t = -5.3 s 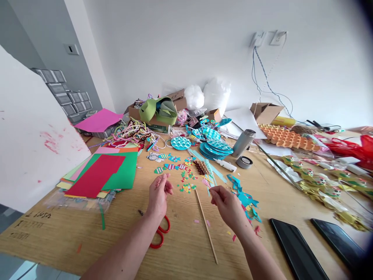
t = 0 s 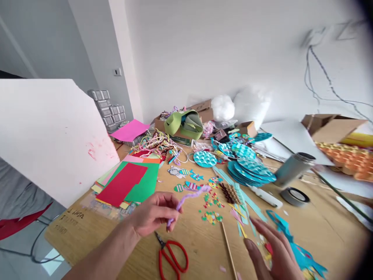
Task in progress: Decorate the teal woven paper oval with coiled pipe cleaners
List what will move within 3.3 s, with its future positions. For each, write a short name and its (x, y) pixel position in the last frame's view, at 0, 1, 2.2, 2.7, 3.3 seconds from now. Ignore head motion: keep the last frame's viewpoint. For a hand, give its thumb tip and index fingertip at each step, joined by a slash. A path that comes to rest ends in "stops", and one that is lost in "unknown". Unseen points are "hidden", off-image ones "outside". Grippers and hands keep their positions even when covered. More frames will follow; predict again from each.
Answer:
purple pipe cleaner: (185, 199) (205, 237) (206, 252) (213, 256) (208, 256)
left hand: (179, 216)/(180, 213) (158, 222)/(160, 221) (149, 217)/(145, 217) (149, 231)/(144, 241) (141, 225)/(142, 224)
right hand: (244, 242)/(246, 222) (264, 253)/(263, 258) outside outside outside

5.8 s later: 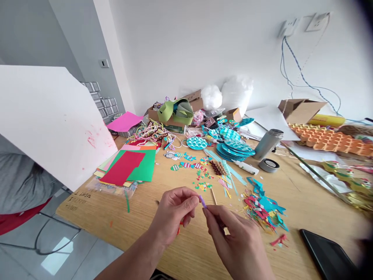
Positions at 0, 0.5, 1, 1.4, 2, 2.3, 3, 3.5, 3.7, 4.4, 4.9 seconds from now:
purple pipe cleaner: (204, 205) (233, 254) (200, 202) (202, 209) (201, 189) (205, 190) (207, 227) (201, 250) (202, 255) (203, 263) (200, 259)
left hand: (198, 197)/(199, 201) (202, 201)/(200, 207) (173, 166)/(170, 168) (165, 166)/(162, 166) (157, 171)/(155, 171) (160, 175)/(157, 176) (176, 184)/(175, 187) (199, 201)/(199, 204) (202, 206)/(201, 209) (203, 207)/(201, 214) (202, 208)/(200, 210)
right hand: (209, 214)/(204, 218) (204, 213)/(204, 231) (214, 222)/(212, 235) (225, 235)/(221, 250) (251, 207)/(251, 209) (260, 201)/(258, 204) (249, 199)/(245, 203) (206, 209)/(207, 197) (207, 211)/(210, 200) (203, 212)/(202, 212) (202, 212)/(200, 219)

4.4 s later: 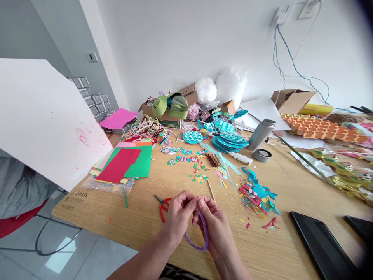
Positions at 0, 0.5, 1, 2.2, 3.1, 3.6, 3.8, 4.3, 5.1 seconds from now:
purple pipe cleaner: (199, 249) (197, 246) (196, 237) (181, 239) (174, 248) (188, 207) (180, 203) (156, 172) (188, 137)
red-handled scissors: (164, 206) (164, 206) (164, 206) (164, 206) (164, 206) (164, 206) (164, 206) (168, 206) (200, 185)
left hand: (199, 197)/(197, 204) (197, 198)/(196, 200) (190, 190)/(188, 197) (192, 195)/(192, 192) (192, 206)/(196, 201) (191, 211)/(192, 225) (182, 203)/(186, 213) (159, 159)/(159, 162) (192, 134)/(194, 139)
right hand: (199, 202)/(198, 202) (197, 202)/(196, 209) (192, 207)/(191, 211) (201, 205)/(196, 200) (190, 205)/(192, 213) (191, 194)/(193, 202) (187, 187)/(187, 192) (179, 205)/(174, 207) (192, 181)/(193, 190)

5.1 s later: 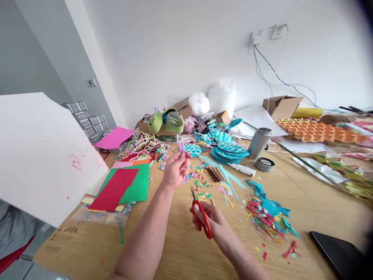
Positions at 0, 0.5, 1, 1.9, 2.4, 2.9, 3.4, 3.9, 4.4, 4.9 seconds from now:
purple pipe cleaner: (183, 156) (200, 159) (203, 162) (208, 163) (204, 160) (183, 159) (181, 198) (202, 203) (204, 198) (203, 194)
red-handled scissors: (200, 213) (207, 209) (207, 210) (209, 213) (207, 215) (178, 236) (183, 240) stops
left hand: (187, 153)/(189, 157) (205, 162)/(208, 168) (208, 165)/(211, 171) (211, 167)/(215, 175) (206, 164)/(211, 171) (189, 156)/(192, 162) (190, 195)/(191, 203) (199, 208)/(202, 216) (196, 203)/(196, 203) (192, 200)/(194, 203)
right hand: (192, 205)/(195, 216) (194, 202)/(200, 215) (196, 200)/(200, 216) (199, 197)/(199, 217) (196, 201)/(199, 222) (183, 242)/(181, 241) (186, 218)/(182, 223) (215, 192)/(212, 194) (223, 189)/(221, 190) (215, 191)/(214, 196)

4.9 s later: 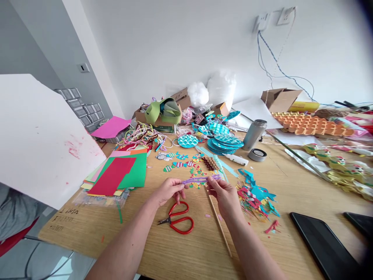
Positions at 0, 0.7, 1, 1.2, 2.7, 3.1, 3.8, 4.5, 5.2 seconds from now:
purple pipe cleaner: (198, 180) (193, 209) (172, 244) (192, 226) (234, 227) (231, 227) (231, 212) (217, 217) (217, 223)
purple pipe cleaner piece: hidden (206, 185) (195, 189) (186, 193) (154, 199) stops
wooden skewer: (218, 220) (218, 220) (218, 220) (218, 220) (217, 219) (205, 223) (201, 180) (186, 183) (187, 190)
left hand: (187, 186)/(189, 189) (177, 200)/(177, 206) (166, 204)/(167, 213) (173, 199)/(172, 209) (192, 189)/(191, 191) (196, 191)/(194, 194) (183, 181)/(181, 181) (192, 187)/(195, 185) (197, 192)/(198, 189)
right hand: (209, 178)/(208, 182) (221, 174)/(220, 181) (203, 180)/(202, 187) (196, 182)/(195, 193) (212, 199)/(215, 204) (197, 197)/(203, 204) (232, 171)/(224, 176) (203, 180)/(198, 188) (197, 183)/(195, 186)

